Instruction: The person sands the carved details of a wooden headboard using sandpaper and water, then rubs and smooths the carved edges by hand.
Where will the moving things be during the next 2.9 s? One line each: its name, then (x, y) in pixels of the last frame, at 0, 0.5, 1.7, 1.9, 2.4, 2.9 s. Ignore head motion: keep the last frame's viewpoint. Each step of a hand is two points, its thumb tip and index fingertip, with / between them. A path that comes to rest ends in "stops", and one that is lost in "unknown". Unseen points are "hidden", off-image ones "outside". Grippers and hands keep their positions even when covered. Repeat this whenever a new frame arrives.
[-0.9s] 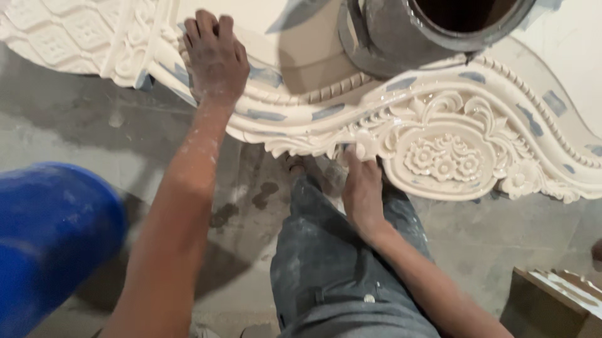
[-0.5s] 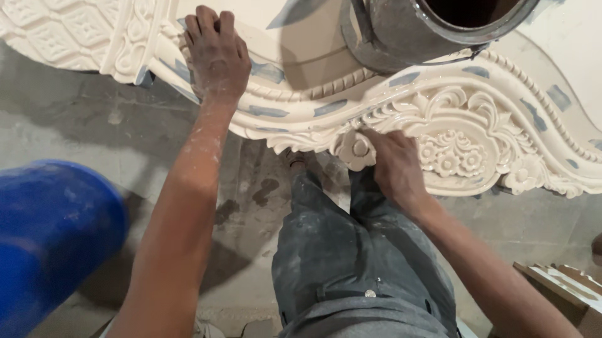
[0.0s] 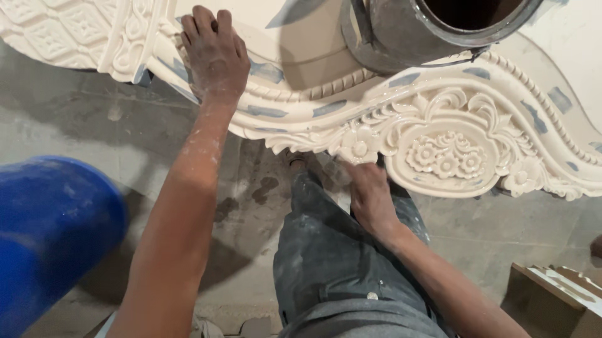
small dark piece of sandpaper: (373, 148) (382, 150) outside (460, 29) (392, 97) (351, 138)
right hand: (354, 188)/(339, 163) (394, 179)/(370, 159) (544, 9)/outside outside (471, 7)/outside (354, 153)/(343, 134)

